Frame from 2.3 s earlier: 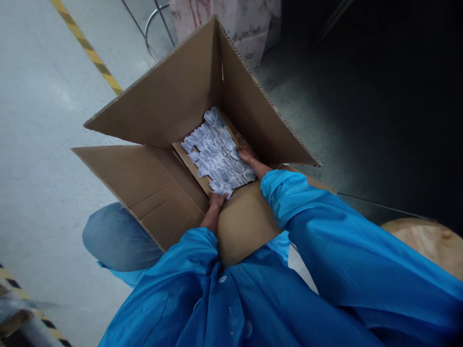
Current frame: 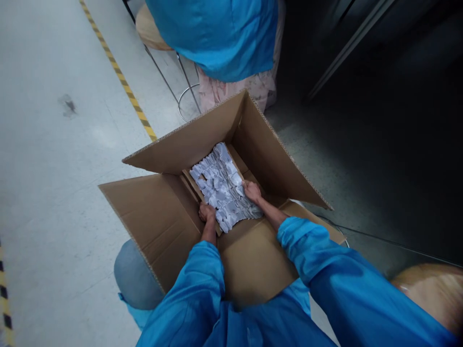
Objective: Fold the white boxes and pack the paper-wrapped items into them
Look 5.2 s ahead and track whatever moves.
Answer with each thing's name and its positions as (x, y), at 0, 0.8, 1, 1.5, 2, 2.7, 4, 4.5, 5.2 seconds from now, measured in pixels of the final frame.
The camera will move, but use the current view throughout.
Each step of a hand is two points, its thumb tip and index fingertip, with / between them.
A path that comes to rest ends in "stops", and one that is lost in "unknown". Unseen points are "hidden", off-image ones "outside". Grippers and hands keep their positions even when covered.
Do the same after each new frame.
cardboard sheet with paper-wrapped items: (221, 189) (222, 180) (223, 181) (226, 186) (227, 189) (227, 189) (229, 194) (228, 195) (227, 202)
large open cardboard carton: (216, 202) (212, 193) (210, 194) (208, 199) (212, 203) (207, 203) (211, 200) (209, 203) (207, 204)
right hand: (239, 186)/(241, 184) (242, 181)/(245, 179) (245, 179)/(248, 178) (251, 175)/(255, 184) (250, 179)/(254, 183) (254, 181)/(256, 190) (263, 190)/(267, 203) (261, 187)/(268, 201) (261, 191)/(269, 205)

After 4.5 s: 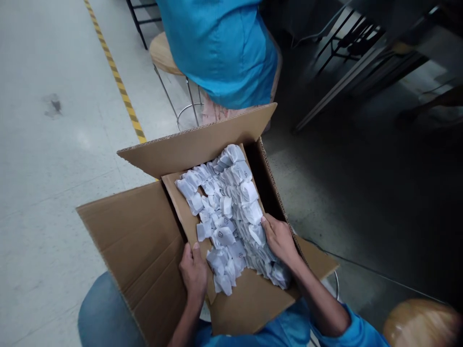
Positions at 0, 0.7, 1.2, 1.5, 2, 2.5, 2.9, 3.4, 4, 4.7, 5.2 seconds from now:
cardboard sheet with paper-wrapped items: (226, 222) (225, 229) (220, 228) (215, 224) (208, 215) (207, 213) (212, 214) (206, 226) (202, 247) (197, 255) hidden
large open cardboard carton: (213, 236) (214, 241) (213, 238) (214, 233) (212, 224) (218, 223) (224, 228) (223, 231) (225, 232) (229, 234) (229, 234)
left hand: (197, 243)/(199, 252) (195, 254)/(197, 262) (189, 247)/(192, 257) (185, 236)/(190, 242) (185, 219)/(183, 220) (190, 218)/(187, 218) (188, 229)/(193, 232) (183, 243)/(189, 247) (178, 265)/(182, 262) (165, 285)/(173, 278) unknown
right hand: (261, 216)/(268, 230) (262, 221)/(270, 236) (254, 214)/(259, 228) (243, 207)/(244, 219) (226, 195)/(227, 200) (221, 201)/(227, 201) (237, 204)/(237, 213) (230, 211)/(229, 218) (231, 226)/(233, 239) (237, 239)/(246, 258) unknown

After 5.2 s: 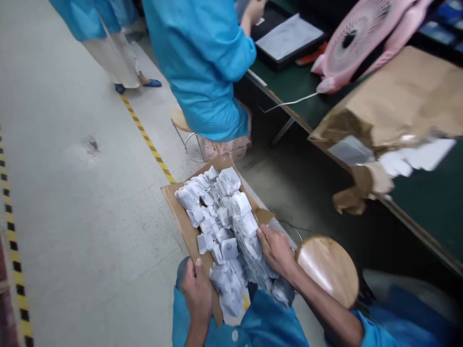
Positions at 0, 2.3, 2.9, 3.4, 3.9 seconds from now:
cardboard sheet with paper-wrapped items: (226, 241) outside outside outside outside
right hand: (257, 227)/(259, 241) outside outside outside outside

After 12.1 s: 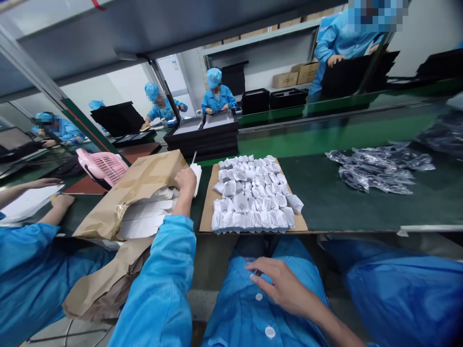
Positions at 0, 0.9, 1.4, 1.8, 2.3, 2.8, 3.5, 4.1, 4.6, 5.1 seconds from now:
small white folding box: (194, 177) (240, 190) (248, 191) (258, 182) (248, 156) (229, 175) (227, 183) (228, 196) (227, 193) (225, 194)
left hand: (197, 169)/(190, 168) (218, 175)/(219, 177) (231, 185)/(233, 181) (235, 175)/(241, 168) (234, 163)/(216, 145) (232, 164)/(217, 149) (232, 175)/(225, 160) (231, 181)/(229, 174) (233, 182)/(231, 173) (232, 189)/(213, 161)
right hand: (252, 274)/(245, 268) (240, 199)/(237, 169) (252, 191)/(240, 171) (256, 177)/(249, 164) (252, 157)/(252, 137) (234, 159)/(232, 147) (232, 164)/(231, 159) (241, 145)/(238, 155) (229, 158)/(230, 165) (226, 169)/(225, 169)

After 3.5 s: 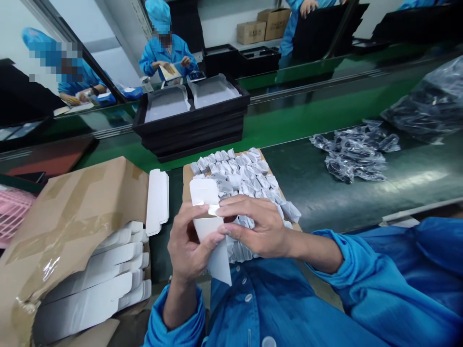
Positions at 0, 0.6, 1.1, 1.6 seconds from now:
small white folding box: (213, 234) (216, 243) (215, 250) (210, 249)
left hand: (220, 233)/(205, 209) (219, 233)/(214, 220) (222, 235)/(218, 222) (223, 243)/(181, 213)
right hand: (221, 228)/(216, 216) (229, 181)/(224, 192) (214, 220)/(214, 218) (209, 231)/(207, 227)

